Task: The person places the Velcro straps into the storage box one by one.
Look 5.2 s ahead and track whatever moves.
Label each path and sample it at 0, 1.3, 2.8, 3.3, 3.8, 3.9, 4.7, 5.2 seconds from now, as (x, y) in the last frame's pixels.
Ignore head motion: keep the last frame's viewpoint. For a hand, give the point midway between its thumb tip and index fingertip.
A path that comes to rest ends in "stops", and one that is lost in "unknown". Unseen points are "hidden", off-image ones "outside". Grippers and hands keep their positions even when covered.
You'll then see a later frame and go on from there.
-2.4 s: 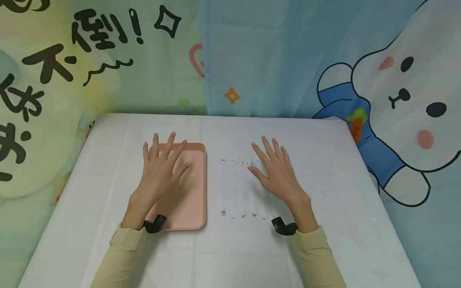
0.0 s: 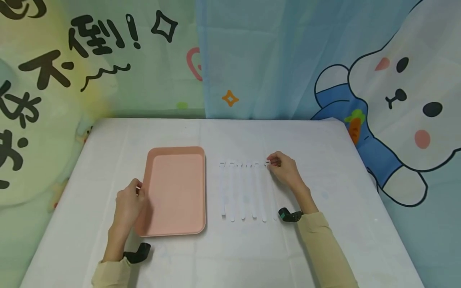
white Velcro strap: (271, 192) (273, 187) (237, 190) (218, 188) (202, 186) (199, 185) (180, 186) (168, 183)
right hand: (277, 162) (281, 157) (250, 155) (233, 153) (217, 151) (214, 151) (195, 153) (184, 149)

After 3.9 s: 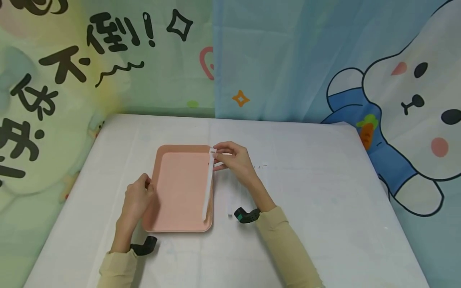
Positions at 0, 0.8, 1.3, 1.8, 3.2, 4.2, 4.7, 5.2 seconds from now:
white Velcro strap: (208, 184) (190, 185) (178, 181) (165, 185) (158, 195) stops
right hand: (224, 151) (204, 151) (194, 147) (181, 152) (175, 164) (182, 161) (198, 161) (217, 162)

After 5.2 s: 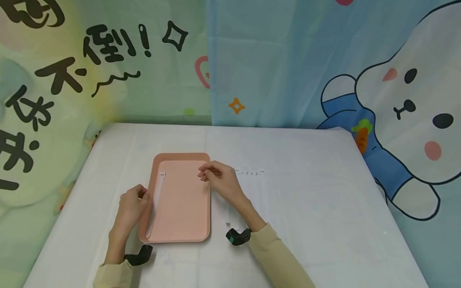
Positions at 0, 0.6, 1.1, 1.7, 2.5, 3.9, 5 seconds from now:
right hand: (213, 169) (237, 168) (252, 167) (264, 164) (263, 168) (265, 167) (264, 161)

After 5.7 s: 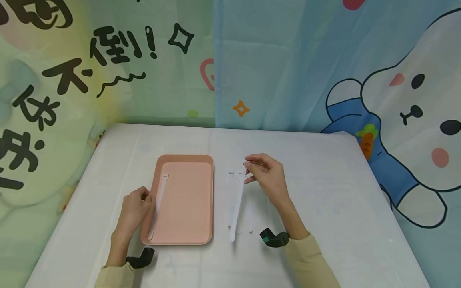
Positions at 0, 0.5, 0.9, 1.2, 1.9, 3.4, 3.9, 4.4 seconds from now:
white Velcro strap: (238, 202) (221, 197) (207, 193) (198, 191) (183, 194) (168, 201) (168, 204) (168, 205)
right hand: (254, 161) (238, 157) (226, 155) (216, 155) (200, 158) (183, 168) (184, 173) (189, 173)

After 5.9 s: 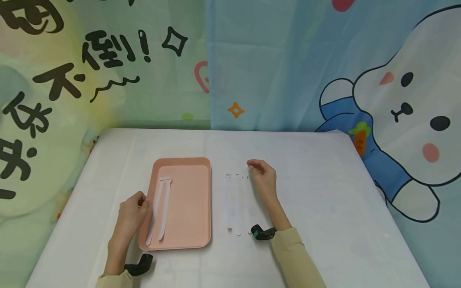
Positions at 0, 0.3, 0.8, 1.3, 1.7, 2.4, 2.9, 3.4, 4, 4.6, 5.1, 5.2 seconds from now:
white Velcro strap: (247, 205) (247, 205) (247, 205) (246, 203) (246, 201) (244, 198) (233, 197) (208, 195) (188, 196) (176, 199) (173, 205) (173, 206)
right hand: (257, 164) (257, 167) (256, 171) (255, 172) (255, 170) (254, 163) (244, 158) (219, 157) (202, 160) (191, 165) (190, 172) (189, 173)

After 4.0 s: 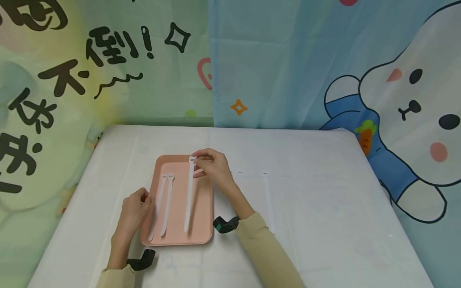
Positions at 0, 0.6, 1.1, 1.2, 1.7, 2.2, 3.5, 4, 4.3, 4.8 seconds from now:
white Velcro strap: (189, 194) (178, 196) (176, 202) stops
white Velcro strap: (231, 209) (231, 209) (231, 209) (231, 209) (231, 209) (231, 209) (231, 209) (231, 209) (230, 199) (229, 197)
right hand: (204, 157) (193, 162) (192, 169) (191, 170) (191, 169) (200, 167) (244, 165) (241, 169) stops

